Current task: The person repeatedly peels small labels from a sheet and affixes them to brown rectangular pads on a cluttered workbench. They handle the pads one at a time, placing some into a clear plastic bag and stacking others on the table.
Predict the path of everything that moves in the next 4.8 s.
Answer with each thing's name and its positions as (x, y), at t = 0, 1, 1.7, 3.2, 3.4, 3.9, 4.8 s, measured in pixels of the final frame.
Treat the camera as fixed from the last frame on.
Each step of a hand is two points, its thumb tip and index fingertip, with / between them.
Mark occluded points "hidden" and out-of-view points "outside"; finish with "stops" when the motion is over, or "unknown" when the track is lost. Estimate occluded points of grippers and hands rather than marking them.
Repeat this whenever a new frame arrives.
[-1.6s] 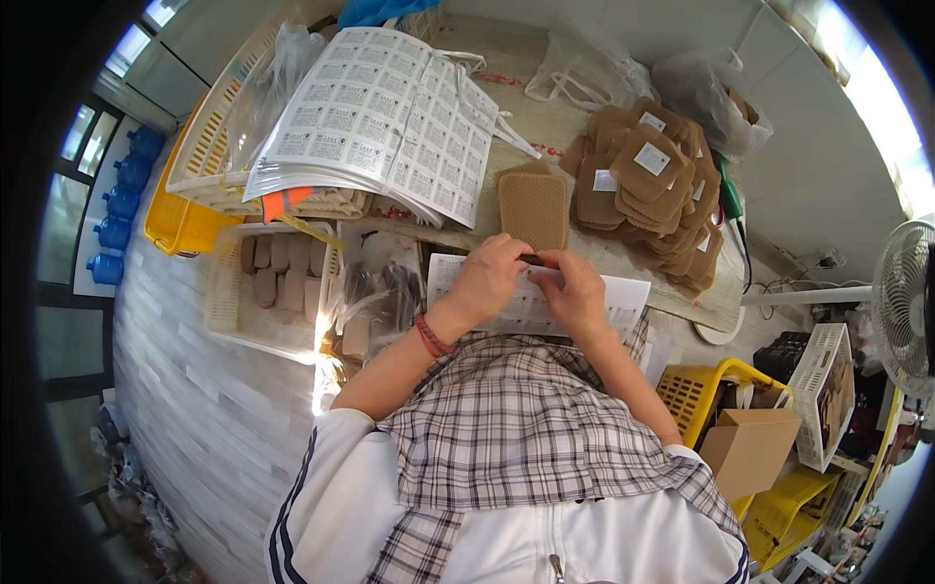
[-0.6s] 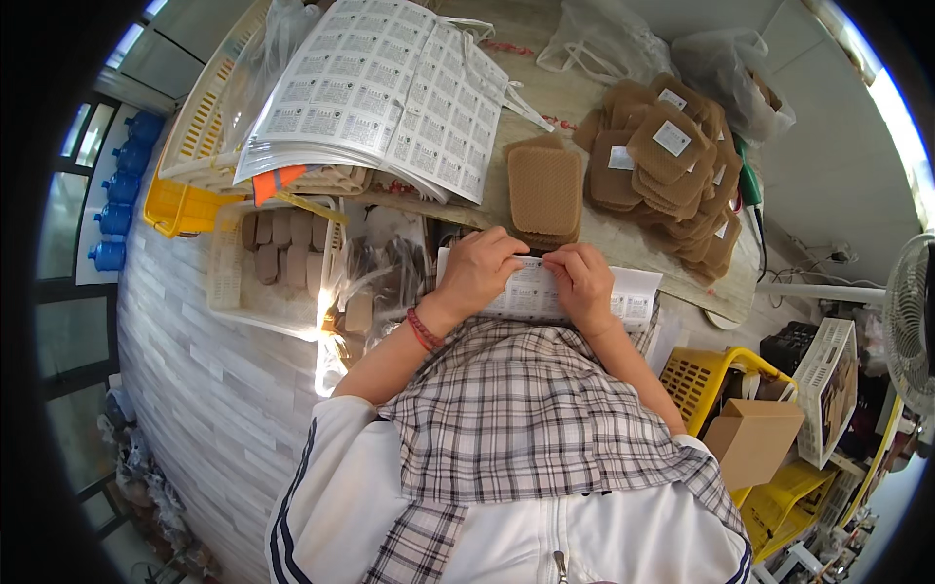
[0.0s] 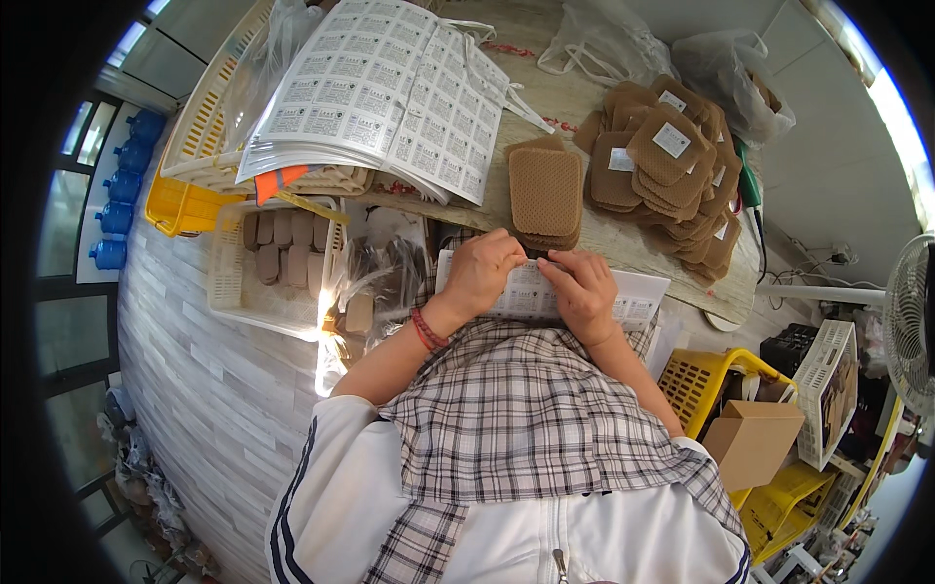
narrow white label sheet: (544, 292) (572, 282) (572, 282) (572, 282) (572, 282) (548, 288) (544, 300)
small white label: (532, 266) (561, 187) (553, 189) (638, 140) (678, 130) stops
brown rectangular pad: (545, 193) (545, 193) (545, 193) (634, 143) (671, 134) stops
left hand: (521, 258)/(517, 260) (529, 240)/(527, 237) (531, 239)/(530, 240) (536, 239)/(530, 236) (536, 240)/(532, 237) (507, 269)/(504, 268) (541, 234)/(546, 205)
right hand: (554, 275)/(546, 261) (577, 176)/(575, 179) (569, 179)/(571, 179) (665, 144)/(669, 140) (706, 137)/(717, 129) (596, 292)/(609, 265) (709, 292)/(716, 287)

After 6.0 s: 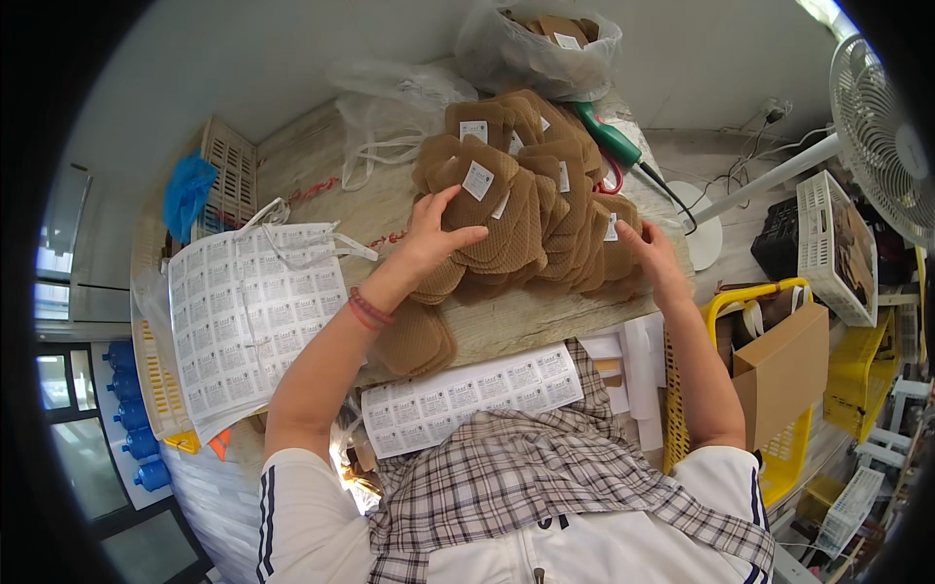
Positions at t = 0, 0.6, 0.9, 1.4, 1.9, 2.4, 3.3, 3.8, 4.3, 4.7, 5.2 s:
small white label: (478, 180) (520, 181) (531, 186) (554, 186) (596, 179) (632, 185) (600, 146) (586, 136) (559, 163) (545, 168) (523, 183)
brown rectangular pad: (476, 185) (518, 185) (529, 190) (553, 191) (587, 185) (624, 189) (591, 150) (575, 141) (548, 170) (533, 174) (511, 192)
clear plastic bag: (397, 114) (397, 114) (397, 114) (397, 114) (406, 106) (409, 108) (354, 98) (301, 94) (346, 177) (369, 178) (365, 199)
large bunch of labeled brown pads: (504, 222) (539, 215) (547, 222) (541, 246) (567, 238) (597, 239) (556, 211) (546, 213) (527, 231) (540, 207) (534, 220)
left hand: (478, 218)/(454, 181) (529, 208)/(496, 182) (542, 215)/(516, 185) (547, 213)/(523, 177) (370, 157)/(376, 147) (357, 160)/(350, 159) (280, 6)/(288, 3) (299, 49)/(319, 24) (285, 68)/(297, 85) (431, 157)/(435, 161) (364, 91)/(377, 98)
right hand: (622, 222)/(637, 222) (586, 192)/(593, 185) (553, 207)/(586, 181) (572, 222)/(572, 198) (607, 220)/(600, 204) (634, 230)/(626, 212) (610, 198)/(592, 181) (600, 191)/(578, 176) (576, 211)/(565, 190) (561, 210)/(589, 184) (563, 194)/(616, 150)

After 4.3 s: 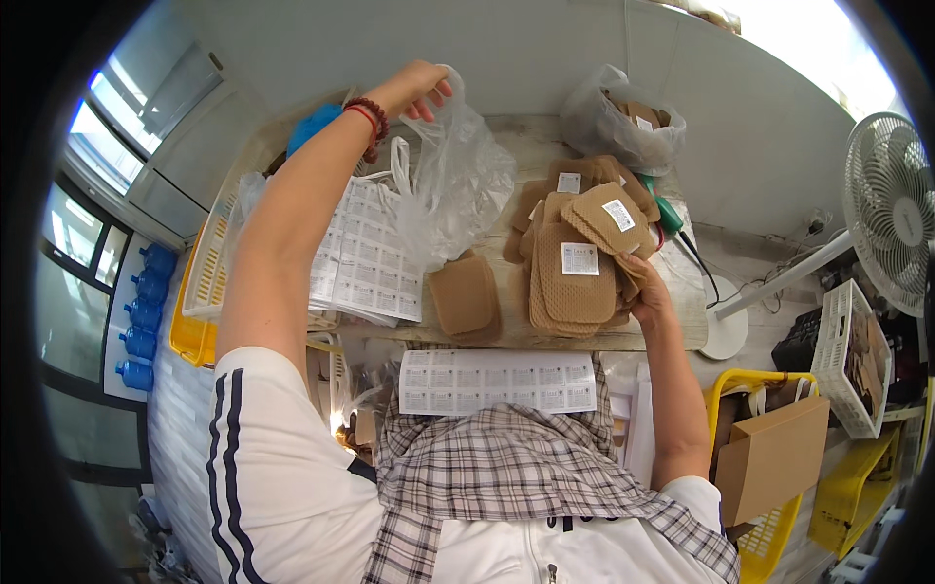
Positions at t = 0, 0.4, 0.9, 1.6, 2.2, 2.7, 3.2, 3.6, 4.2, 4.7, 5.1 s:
small white label: (618, 215) (607, 218) (590, 214) (590, 214) (590, 214) (590, 214) (590, 214) (581, 221) (587, 225) (615, 231) (607, 231)
brown rectangular pad: (609, 218) (597, 221) (581, 218) (581, 218) (581, 218) (581, 218) (581, 218) (580, 222) (586, 227) (608, 229) (599, 233)
clear plastic bag: (456, 178) (473, 184) (465, 198) (455, 142) (457, 162) (458, 148) (465, 149) (478, 162) (469, 176) (440, 164) (449, 158)
large bunch of labeled brown pads: (581, 263) (595, 249) (591, 246) (591, 246) (591, 246) (591, 246) (591, 246) (592, 253) (583, 258) (582, 247) (581, 251)
left hand: (444, 77)/(444, 94) (527, 183)/(527, 189) (497, 117)/(500, 127) (389, 139)/(407, 128) (397, 97)/(413, 85) (424, 151)/(438, 146) (535, 202)/(549, 195) (576, 253)/(585, 229) (578, 246)/(587, 236) (527, 217)/(536, 215) (527, 200)/(530, 221)
right hand: (623, 253)/(618, 240) (612, 253)/(637, 243) (616, 230)/(660, 208) (553, 134)/(561, 130) (478, 201)/(466, 187) (457, 201)/(459, 186) (654, 241)/(664, 255) (619, 231)/(637, 236) (599, 244)/(606, 234) (613, 251)/(616, 243) (630, 239)/(635, 239)

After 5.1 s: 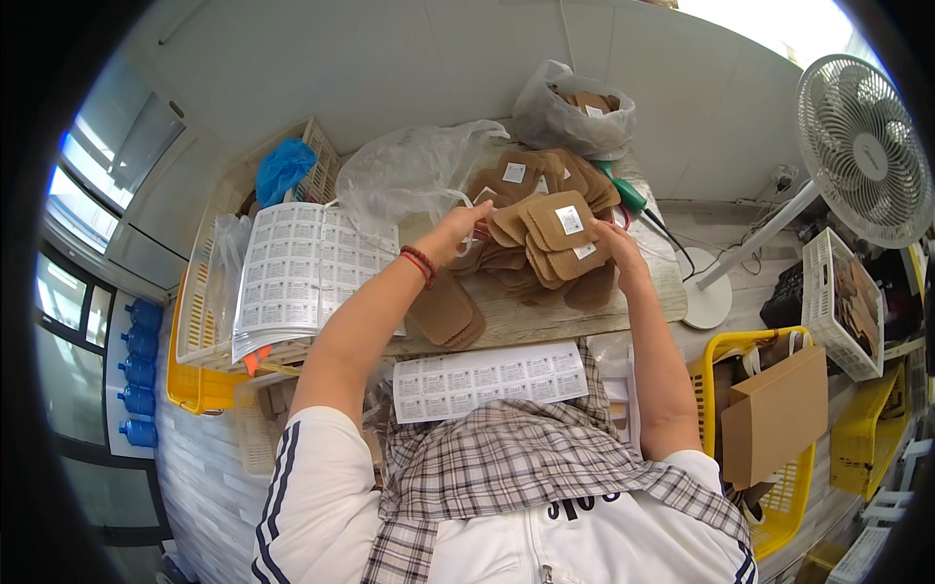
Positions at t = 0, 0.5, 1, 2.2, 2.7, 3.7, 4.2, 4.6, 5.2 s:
small white label: (570, 219) (568, 220) (565, 207) (612, 177) (510, 147) (504, 147) (487, 146) (486, 164) (474, 118)
brown rectangular pad: (562, 222) (560, 222) (562, 208) (613, 175) (514, 143) (509, 147) (489, 144) (487, 161) (474, 115)
clear plastic bag: (409, 174) (419, 176) (427, 181) (410, 166) (374, 158) (442, 100) (390, 143) (397, 133) (416, 152)
large bunch of labeled brown pads: (548, 242) (541, 241) (539, 244) (544, 190) (471, 176) (462, 174) (456, 168) (455, 184) (461, 138)
left hand: (490, 202)/(496, 222) (533, 193)/(539, 192) (538, 229)/(544, 226) (414, 178)/(410, 176) (410, 133)/(411, 119) (391, 178)/(386, 178) (453, 149)/(437, 159) (485, 143)/(468, 147) (404, 74)/(420, 81)
right hand: (595, 224)/(601, 223) (591, 243)/(583, 259) (552, 224)/(554, 223) (587, 196)/(586, 185) (490, 170)/(498, 156) (493, 164)/(482, 164) (468, 161)/(468, 157) (445, 166)/(468, 154) (439, 130)/(464, 122)

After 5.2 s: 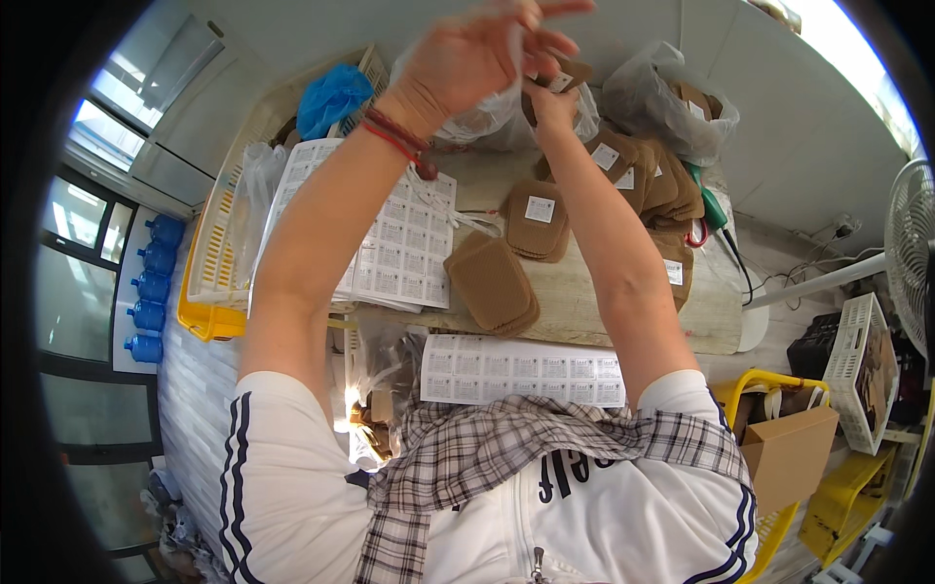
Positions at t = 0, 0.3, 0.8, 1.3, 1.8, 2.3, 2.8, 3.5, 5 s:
small white label: (560, 82) (527, 119) hidden hidden hidden hidden hidden hidden hidden
brown rectangular pad: (560, 79) (526, 116) hidden hidden hidden hidden hidden hidden hidden
clear plastic bag: (489, 108) (472, 117) (483, 119) (475, 125) stops
large bunch of labeled brown pads: (544, 102) (515, 121) stops
stack of labeled brown pads: (672, 273) (672, 273) (672, 273) (656, 275) (688, 280) (671, 172) (641, 179) (642, 187) (674, 197)
stack of labeled brown pads: (536, 220) (536, 220) (536, 220) (536, 220) (533, 222) (529, 220) (549, 208) (569, 210) (546, 240)
left hand: (506, 16)/(526, 30) (401, 1)/(416, 8) (363, 40)/(379, 39) (376, 138)/(382, 135) (531, 212)/(499, 185) (530, 206)/(533, 197) (543, 180)/(546, 178) (568, 176)/(574, 179) (505, 164)/(469, 137)
right hand: (515, 86)/(543, 82) (518, 101)/(541, 96) (618, 165)/(629, 158) (651, 272)/(682, 264) (687, 271)/(692, 263) (672, 158)/(670, 158) (634, 169)/(663, 173) (637, 176)/(639, 174) (706, 211)/(699, 195)

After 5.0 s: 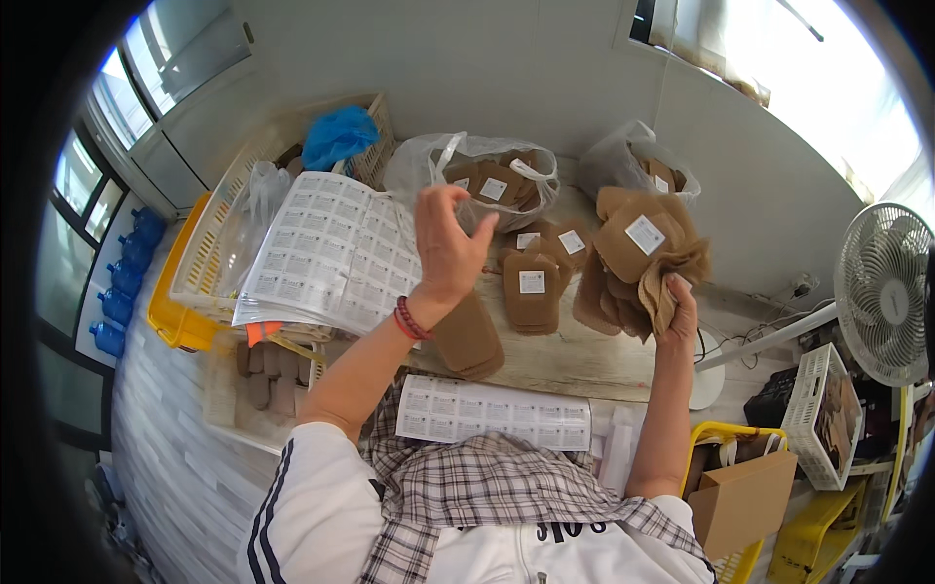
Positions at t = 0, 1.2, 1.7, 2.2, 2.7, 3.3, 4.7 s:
clear plastic bag: (475, 180) (460, 173) (460, 191) (450, 182) stops
stack of labeled brown pads: (640, 261) (470, 181) (452, 174) stops
stack of labeled brown pads: (532, 292) (532, 292) (532, 292) (528, 295) (542, 306) (551, 311) (611, 289)
small stack of labeled brown pads: (568, 245) (568, 245) (568, 245) (565, 248) (619, 240) (554, 287) (638, 305)
small stack of labeled brown pads: (526, 242) (526, 242) (526, 242) (526, 242) (526, 242) (526, 242) (528, 284)
left hand: (496, 222)/(468, 194) (465, 105)/(484, 94) (430, 128)/(435, 125) (524, 285)/(486, 255) (533, 298)/(505, 270) (530, 275)/(537, 282) (513, 262)/(514, 260)
right hand: (667, 274)/(662, 260) (460, 164)/(455, 164) (491, 194)/(494, 184) (564, 251)/(592, 244) (617, 249)/(622, 241) (540, 282)/(582, 258) (642, 294)/(641, 276)

